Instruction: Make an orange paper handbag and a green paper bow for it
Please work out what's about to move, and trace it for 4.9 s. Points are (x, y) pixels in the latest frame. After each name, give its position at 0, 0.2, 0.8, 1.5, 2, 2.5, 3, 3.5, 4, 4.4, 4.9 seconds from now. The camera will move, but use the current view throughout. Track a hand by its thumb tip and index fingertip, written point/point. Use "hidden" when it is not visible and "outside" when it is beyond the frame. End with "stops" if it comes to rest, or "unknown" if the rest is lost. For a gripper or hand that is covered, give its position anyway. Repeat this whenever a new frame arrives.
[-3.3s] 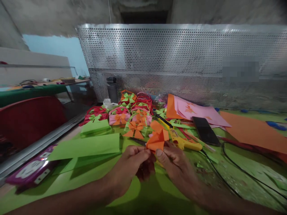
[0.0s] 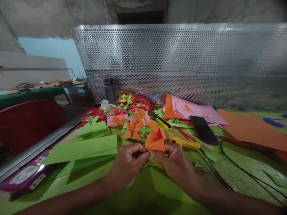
folded orange paper handbag: (156, 139) (156, 139) (155, 139) (155, 139) (155, 136) (153, 141) (151, 142) (149, 142) (148, 141) (148, 142) (150, 143)
left hand: (151, 154)/(149, 161) (150, 151)/(146, 157) (148, 151)/(150, 153) (148, 152)/(149, 153) (147, 149)/(148, 150) (146, 144)/(148, 145) (145, 146)/(149, 144) (145, 145)/(146, 145) (142, 142)/(143, 147) (143, 142)/(143, 146) (147, 148)/(148, 151)
right hand: (152, 153)/(150, 159) (151, 154)/(149, 161) (150, 154)/(146, 156) (151, 153)/(147, 149) (155, 150)/(150, 154) (155, 153)/(150, 161) (153, 156)/(151, 165) (152, 154)/(159, 165) (151, 154)/(159, 164) (150, 156)/(156, 165) (153, 153)/(157, 162)

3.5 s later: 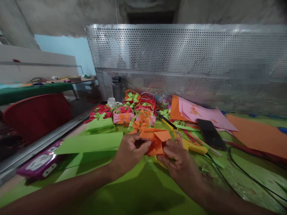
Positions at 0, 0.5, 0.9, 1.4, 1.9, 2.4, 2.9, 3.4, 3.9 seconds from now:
folded orange paper handbag: (156, 141) (155, 141) (155, 141) (157, 142) (159, 142) (158, 147) (158, 145) (159, 142) (157, 144)
left hand: (152, 143)/(153, 144) (149, 141)/(150, 145) (150, 141)/(150, 145) (154, 147)/(154, 150) (146, 138)/(149, 132) (152, 143)/(151, 146) (150, 138)/(148, 143) (143, 127)/(143, 130) (157, 147)/(160, 152)
right hand: (159, 154)/(165, 165) (158, 153)/(166, 164) (156, 155)/(162, 165) (160, 153)/(164, 162) (160, 153)/(167, 164) (168, 162)/(158, 169) (154, 163)/(159, 163) (163, 154)/(165, 164) (165, 156)/(164, 166)

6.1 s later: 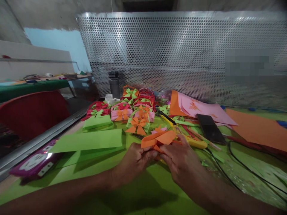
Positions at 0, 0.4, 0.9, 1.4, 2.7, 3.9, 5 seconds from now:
folded orange paper handbag: (157, 142) (157, 142) (158, 138) (159, 133) (156, 138) (153, 139) (151, 137)
left hand: (159, 152)/(161, 159) (160, 152)/(165, 156) (159, 151)/(160, 151) (151, 137)/(152, 136) (144, 130)/(145, 131) (158, 162)/(157, 156) (155, 153)/(153, 158)
right hand: (164, 153)/(162, 160) (163, 151)/(161, 157) (160, 151)/(162, 152) (168, 142)/(164, 132) (174, 141)/(169, 128) (161, 156)/(158, 159) (160, 149)/(169, 157)

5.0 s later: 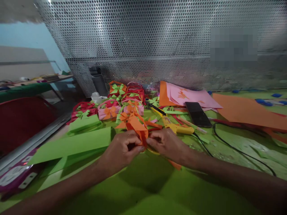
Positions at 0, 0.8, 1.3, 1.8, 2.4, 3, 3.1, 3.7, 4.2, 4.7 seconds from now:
folded orange paper handbag: (139, 131) (139, 130) (137, 131) (137, 132) (137, 133) (137, 133) (137, 133) (135, 133) (134, 131) (132, 132)
left hand: (143, 146)/(142, 151) (141, 147)/(139, 155) (140, 148)/(131, 155) (141, 150)/(138, 156) (140, 149)/(140, 156) (141, 152)/(139, 157) (139, 154)/(138, 157) (141, 148)/(143, 153) (139, 148)/(145, 148) (140, 147)/(144, 146)
right hand: (148, 141)/(157, 148) (150, 142)/(158, 148) (151, 144)/(155, 150) (151, 145)/(151, 151) (152, 147)/(153, 154) (150, 149)/(151, 153) (151, 149)/(151, 153) (152, 147)/(149, 152) (147, 142)/(151, 148) (146, 147)/(146, 147)

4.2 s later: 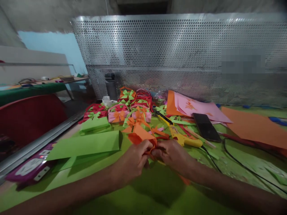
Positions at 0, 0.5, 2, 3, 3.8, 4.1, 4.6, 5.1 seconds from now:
folded orange paper handbag: (143, 137) (141, 137) (151, 132) (154, 136) (157, 134) (159, 133) (158, 131) (154, 129)
left hand: (147, 155)/(153, 155) (148, 153)/(152, 154) (141, 132)/(139, 127) (139, 127)/(144, 130) (140, 128)/(141, 131) (141, 130)/(140, 129) (144, 136)/(140, 134) (143, 133)/(138, 135)
right hand: (155, 150)/(158, 157) (154, 154)/(154, 155) (165, 138)/(169, 143) (164, 135)/(170, 141) (165, 131)/(169, 136) (166, 129)/(171, 138) (168, 127)/(176, 135) (171, 124)/(170, 127)

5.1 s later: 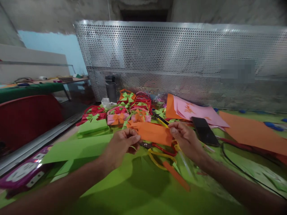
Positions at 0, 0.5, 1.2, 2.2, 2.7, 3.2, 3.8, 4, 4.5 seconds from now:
folded orange paper handbag: (155, 133) (151, 125) (152, 127) (154, 128) (151, 132) (153, 131) (152, 132) (153, 130) (152, 130)
left hand: (143, 137)/(138, 139) (137, 132)/(135, 134) (141, 133)/(137, 136) (141, 135)/(138, 134) (138, 131)/(134, 134) stops
right hand: (171, 128)/(171, 131) (170, 132)/(170, 132) (167, 132)/(168, 136) (168, 132)/(172, 139) (168, 132)/(170, 133) (168, 133)/(169, 136) (167, 136)/(171, 142) (168, 135)/(171, 141) (166, 136)/(170, 138)

